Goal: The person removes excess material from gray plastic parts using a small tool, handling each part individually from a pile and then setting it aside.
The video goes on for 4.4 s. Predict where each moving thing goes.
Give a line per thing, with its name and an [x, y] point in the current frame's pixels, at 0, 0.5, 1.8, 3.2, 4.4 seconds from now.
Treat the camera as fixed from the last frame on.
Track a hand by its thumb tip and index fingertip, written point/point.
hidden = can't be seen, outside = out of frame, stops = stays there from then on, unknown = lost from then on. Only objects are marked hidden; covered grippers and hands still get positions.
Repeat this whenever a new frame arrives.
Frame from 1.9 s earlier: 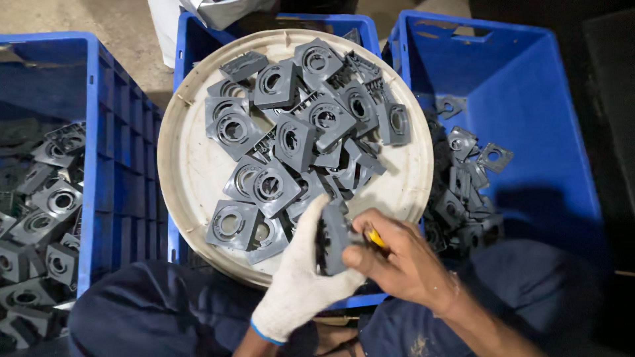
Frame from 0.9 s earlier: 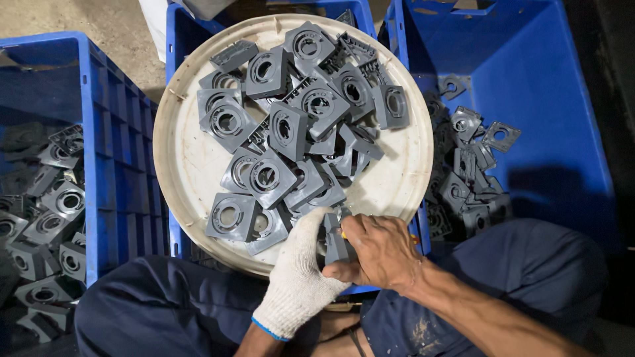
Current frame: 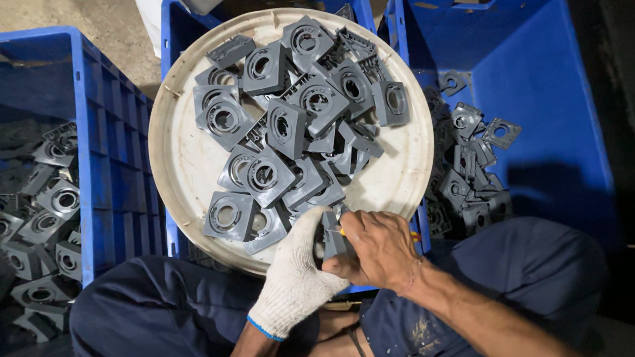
yellow utility knife: [373, 234] [367, 246] [364, 241] [355, 267] [387, 225]
gray square plastic part with round hole: [332, 238] [327, 229] [321, 245] stops
left hand: [345, 273]/[327, 211] [339, 253]/[317, 194] [358, 300]/[325, 207] [354, 312]/[331, 208] [302, 225]/[308, 207]
right hand: [320, 264]/[352, 231] [328, 254]/[350, 244] [352, 252]/[332, 237] [347, 267]/[338, 255] [333, 277]/[360, 228]

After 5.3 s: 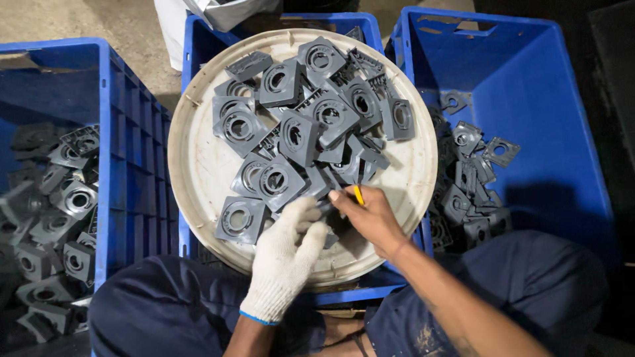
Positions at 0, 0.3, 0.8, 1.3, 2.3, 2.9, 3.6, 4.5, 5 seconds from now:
yellow utility knife: [359, 196] [391, 244] [387, 232] [373, 226] [384, 240] [381, 236] [377, 239] [383, 257] [373, 240]
gray square plastic part with round hole: [316, 188] [341, 211] [336, 242] [352, 256] [342, 241] [342, 239] [340, 239] [323, 235] [342, 243]
left hand: [321, 227]/[312, 200] [335, 253]/[303, 191] [364, 280]/[331, 196] [375, 299]/[351, 221] [344, 264]/[330, 214] [346, 261]/[328, 213] [344, 260]/[324, 214] [328, 253]/[323, 200] [370, 296]/[342, 209]
right hand: [334, 196]/[336, 207] [354, 236]/[366, 221] [358, 248]/[363, 215] [348, 228]/[366, 228] [328, 273]/[364, 239] [330, 269]/[358, 230] [336, 267]/[361, 238] [362, 276]/[358, 235] [363, 247]/[350, 237]

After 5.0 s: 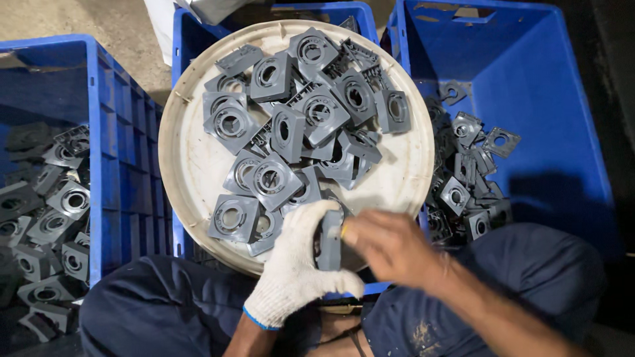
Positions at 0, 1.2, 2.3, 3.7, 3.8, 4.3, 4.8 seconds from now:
yellow utility knife: [365, 236] [368, 272] [390, 233] [401, 220] [393, 227] [374, 227] [371, 231]
gray square plastic part with round hole: [330, 241] [330, 250] [327, 245] [17, 226] stops
gray square plastic part with round hole: hidden hidden hidden [356, 217] [352, 222] [338, 242] [332, 242]
left hand: [361, 294]/[333, 205] [359, 317]/[339, 210] [310, 228]/[312, 206] [373, 279]/[320, 191] [374, 295]/[319, 192] [368, 277]/[336, 209] [355, 276]/[328, 203]
right hand: [355, 244]/[342, 233] [359, 265]/[353, 256] [337, 285]/[364, 235] [363, 229]/[376, 222] [354, 245]/[362, 233] [346, 228]/[350, 227] [326, 281]/[350, 221]

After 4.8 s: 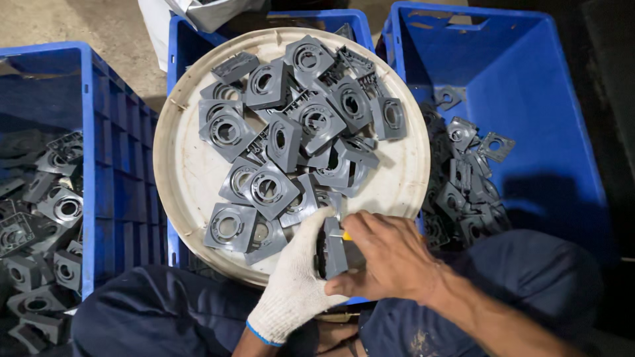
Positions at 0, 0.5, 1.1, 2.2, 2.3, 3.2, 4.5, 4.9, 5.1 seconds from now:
yellow utility knife: [372, 237] [379, 243] [379, 242] [377, 255] [376, 253] [368, 235] [378, 255] [392, 232] [394, 232]
gray square plastic part with round hole: [333, 248] [340, 248] [339, 246] [309, 248] [309, 239] [331, 249] [334, 242] [328, 248] [329, 251]
left hand: [357, 283]/[329, 209] [347, 278]/[324, 213] [346, 285]/[327, 217] [309, 261]/[307, 195] [339, 275]/[313, 193] [364, 305]/[333, 213] [330, 244]/[318, 200] [310, 224]/[319, 212] [311, 228]/[320, 217]
right hand: [327, 288]/[351, 227] [330, 273]/[360, 248] [328, 275]/[358, 238] [356, 272]/[350, 236] [372, 235]/[361, 217] [355, 239]/[352, 231] [358, 230]/[352, 241] [350, 261]/[361, 223] [342, 284]/[363, 232]

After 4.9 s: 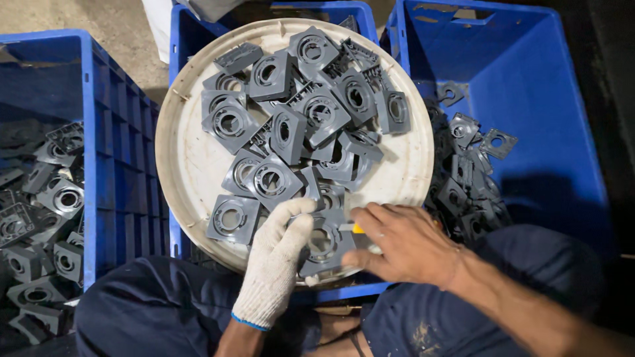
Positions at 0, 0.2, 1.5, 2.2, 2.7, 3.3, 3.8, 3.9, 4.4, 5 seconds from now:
yellow utility knife: [389, 227] [391, 227] hidden hidden hidden [389, 228] [377, 230] [374, 233] [373, 228] [372, 226]
gray square plastic part with round hole: [233, 218] [233, 218] [233, 218] [249, 206] [243, 210] [294, 227] [335, 240] [333, 239] [327, 242] [319, 239]
left hand: [307, 219]/[315, 208] [308, 223]/[316, 212] [182, 191]/[173, 177] [279, 217]/[233, 174] [184, 202]/[237, 175] [327, 257]/[310, 198] [346, 260]/[330, 202] [341, 263]/[326, 203] [362, 285]/[329, 204] [353, 294]/[325, 211]
right hand: [348, 257]/[358, 219] [339, 280]/[360, 228] [395, 273]/[412, 261] [398, 272]/[413, 245] [403, 267]/[415, 233] [364, 245]/[368, 202] [320, 282]/[353, 226] [320, 276]/[355, 237] [360, 225]/[351, 216] [360, 223]/[353, 221]

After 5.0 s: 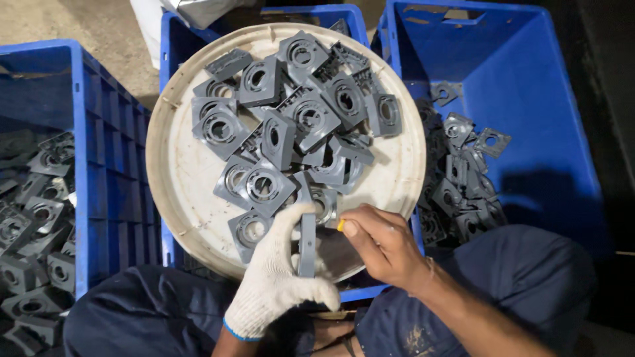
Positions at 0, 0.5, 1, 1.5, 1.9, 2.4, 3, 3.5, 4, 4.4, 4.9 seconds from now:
yellow utility knife: [359, 231] [350, 253] [342, 283] [366, 227] [368, 242] [369, 243] [364, 242] [364, 252] [371, 231] [373, 224] [379, 238]
gray square plastic part with round hole: [307, 245] [314, 253] [311, 251] [309, 239] [327, 251] [330, 249] [326, 247] [321, 247] [331, 268] [305, 228] [311, 234]
left hand: [339, 299]/[314, 216] [344, 313]/[322, 216] [296, 232]/[313, 210] [346, 278]/[313, 201] [341, 279]/[322, 212] [343, 278]/[318, 213] [342, 280]/[317, 211] [333, 280]/[316, 212] [318, 266]/[326, 231] [282, 222]/[286, 202] [296, 233]/[300, 208]
right hand: [347, 228]/[340, 226] [340, 256]/[330, 247] [317, 282]/[326, 252] [351, 234]/[347, 211] [319, 290]/[346, 235] [321, 281]/[353, 244] [317, 283]/[347, 238] [318, 273]/[349, 258] [345, 250]/[348, 244] [331, 248]/[354, 215] [323, 268]/[354, 231]

